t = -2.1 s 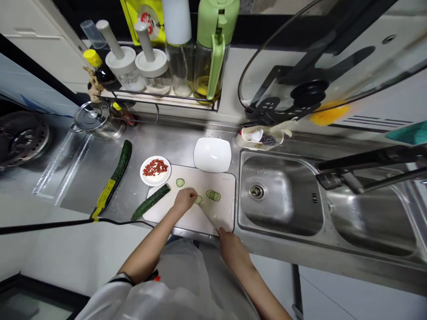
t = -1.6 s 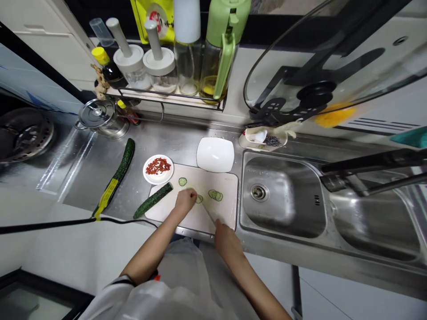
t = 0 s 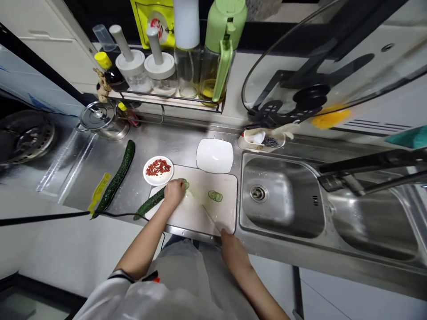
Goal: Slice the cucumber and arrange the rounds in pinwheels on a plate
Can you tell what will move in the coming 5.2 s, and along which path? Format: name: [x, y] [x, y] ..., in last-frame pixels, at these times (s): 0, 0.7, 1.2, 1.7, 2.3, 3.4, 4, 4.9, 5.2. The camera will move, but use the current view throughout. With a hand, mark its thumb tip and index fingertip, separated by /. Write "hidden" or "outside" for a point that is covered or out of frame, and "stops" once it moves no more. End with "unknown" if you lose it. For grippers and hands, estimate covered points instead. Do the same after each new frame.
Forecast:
cucumber slice: [211, 194] [211, 194] [211, 194] [212, 194] [208, 200] [200, 200] [200, 200] [184, 182] [184, 182]
left hand: [183, 185]/[184, 185] [189, 183]/[192, 180] [209, 194]/[209, 194] [210, 195]/[210, 193] [205, 198]/[207, 197] [195, 198]/[199, 196] [196, 197]/[198, 198] [180, 181]/[181, 182] [181, 181]/[181, 180]
right hand: [231, 242]/[222, 238] [231, 242]/[222, 238] [230, 241]/[221, 238] [230, 241]/[222, 238] [237, 246]/[226, 242] [224, 232]/[217, 226] [226, 239]/[218, 235] stops

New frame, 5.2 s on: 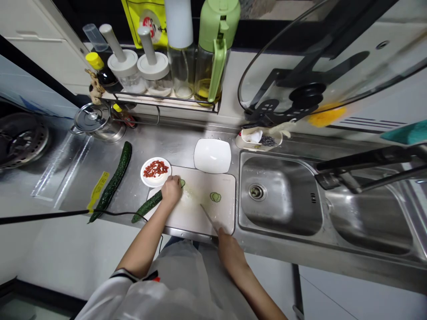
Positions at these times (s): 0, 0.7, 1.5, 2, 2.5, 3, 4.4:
kitchen knife with black handle: [214, 226] [216, 229] [216, 229] [216, 229] [216, 229] [216, 230] [208, 215]
cucumber slice: [213, 196] [214, 195] [215, 194] [215, 193] [215, 194] [212, 195] [194, 195]
left hand: [179, 182]/[179, 181] [216, 203]/[218, 199] [214, 197]/[214, 197] [214, 198]/[214, 192] [215, 197]/[214, 192] [212, 196]/[212, 196] [188, 194]/[190, 195]
right hand: [227, 241]/[219, 237] [227, 241]/[219, 236] [228, 242]/[219, 237] [228, 241]/[220, 237] [228, 241]/[220, 236] [228, 240]/[220, 236] [216, 225]/[211, 215]

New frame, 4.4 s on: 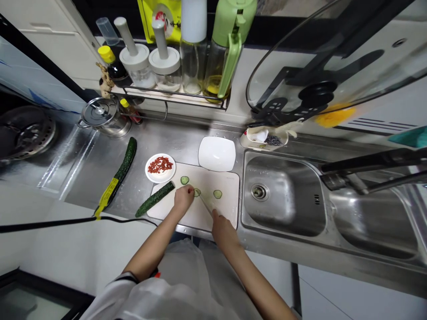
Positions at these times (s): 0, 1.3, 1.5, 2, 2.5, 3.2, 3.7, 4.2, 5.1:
kitchen knife with black handle: [211, 212] [214, 218] [214, 218] [214, 218] [217, 219] [216, 219] [217, 222] [215, 216] [212, 214]
cucumber slice: [197, 192] [195, 190] [188, 180] [186, 180] stops
cucumber slice: [218, 194] [218, 194] [218, 194] [218, 194] [218, 194] [217, 194] [202, 192] stops
left hand: [192, 191]/[194, 192] [191, 189]/[192, 189] [185, 183]/[186, 183] [189, 181]/[190, 176] [214, 193]/[214, 191] [213, 193]/[215, 192] [199, 190]/[201, 189] [195, 193]/[199, 192] [195, 192]/[198, 191]
right hand: [220, 222]/[214, 213] [226, 230]/[219, 226] [227, 231]/[218, 226] [226, 230]/[219, 226] [225, 230]/[219, 226] [225, 230]/[218, 225] [231, 235]/[222, 229] [225, 226]/[218, 222] [221, 224]/[214, 217]

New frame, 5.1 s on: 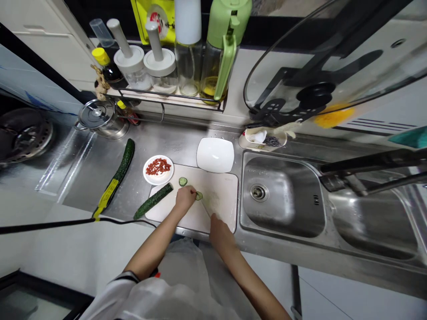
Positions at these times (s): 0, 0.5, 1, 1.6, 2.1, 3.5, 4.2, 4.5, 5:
kitchen knife with black handle: [211, 216] [213, 222] [213, 223] [213, 223] [219, 222] [234, 206] [231, 214] stops
white squarish plate: [216, 155] [216, 155] [216, 155] [216, 155] [216, 155] [216, 155] [216, 155] [216, 154] [212, 182]
cucumber slice: [199, 196] [199, 196] [185, 182] hidden hidden [179, 180] stops
left hand: [193, 194]/[197, 193] [195, 194]/[197, 194] [180, 181]/[181, 182] [186, 185]/[191, 180] [184, 180]/[185, 180] [194, 182]/[195, 176] [201, 165]/[201, 166] [200, 164]/[200, 164] [194, 194]/[192, 196]
right hand: [219, 226]/[212, 219] [224, 237]/[216, 233] [224, 236]/[217, 231] [225, 238]/[217, 230] [225, 235]/[221, 223] [229, 218]/[231, 205] [233, 168]/[231, 168] [233, 166]/[230, 165] [231, 198]/[229, 194]

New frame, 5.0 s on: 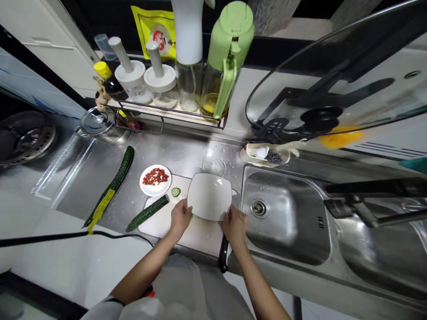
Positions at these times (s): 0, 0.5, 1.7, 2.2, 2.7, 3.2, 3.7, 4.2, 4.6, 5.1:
white squarish plate: [209, 196] [208, 206] stops
cucumber slice: [176, 191] [176, 191] [176, 192] [177, 191] [200, 212] [204, 212] [209, 205] [210, 192] stops
left hand: [190, 208]/[187, 210] [188, 217]/[186, 218] [174, 196]/[173, 192] [175, 195]/[176, 195] [199, 209]/[199, 207] [204, 204]/[202, 217] [209, 203]/[205, 202] [207, 190]/[208, 189] stops
right hand: [228, 215]/[226, 210] [225, 224]/[228, 217] [224, 224]/[228, 219] [224, 225]/[228, 218] [208, 214]/[206, 208] [210, 213]/[207, 213] [212, 209]/[210, 211] [213, 196]/[210, 199] [212, 194]/[214, 194] [213, 199]/[210, 192]

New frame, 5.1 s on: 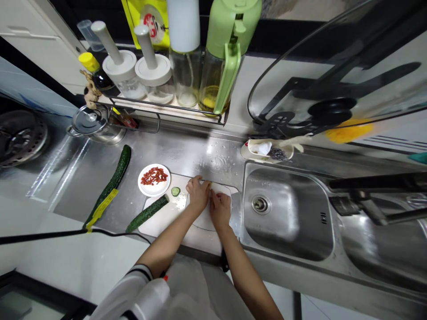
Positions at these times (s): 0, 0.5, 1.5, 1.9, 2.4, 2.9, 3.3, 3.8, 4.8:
cucumber slice: [175, 191] [175, 191] [175, 191] [176, 191] [191, 201] [205, 207] [210, 208] [210, 195] [211, 192]
left hand: [208, 186]/[210, 185] [208, 186]/[211, 185] [172, 193]/[172, 190] [172, 192]/[173, 191] [189, 198]/[189, 197] [202, 199]/[203, 207] [209, 205]/[209, 204] [207, 197]/[206, 196] [205, 191]/[207, 189]
right hand: [214, 198]/[211, 191] [214, 199]/[210, 190] [213, 209]/[209, 202] [212, 211]/[208, 205] [206, 205]/[203, 199] [208, 206]/[207, 207] [212, 209]/[210, 209] [217, 197]/[217, 198] [214, 188]/[214, 189]

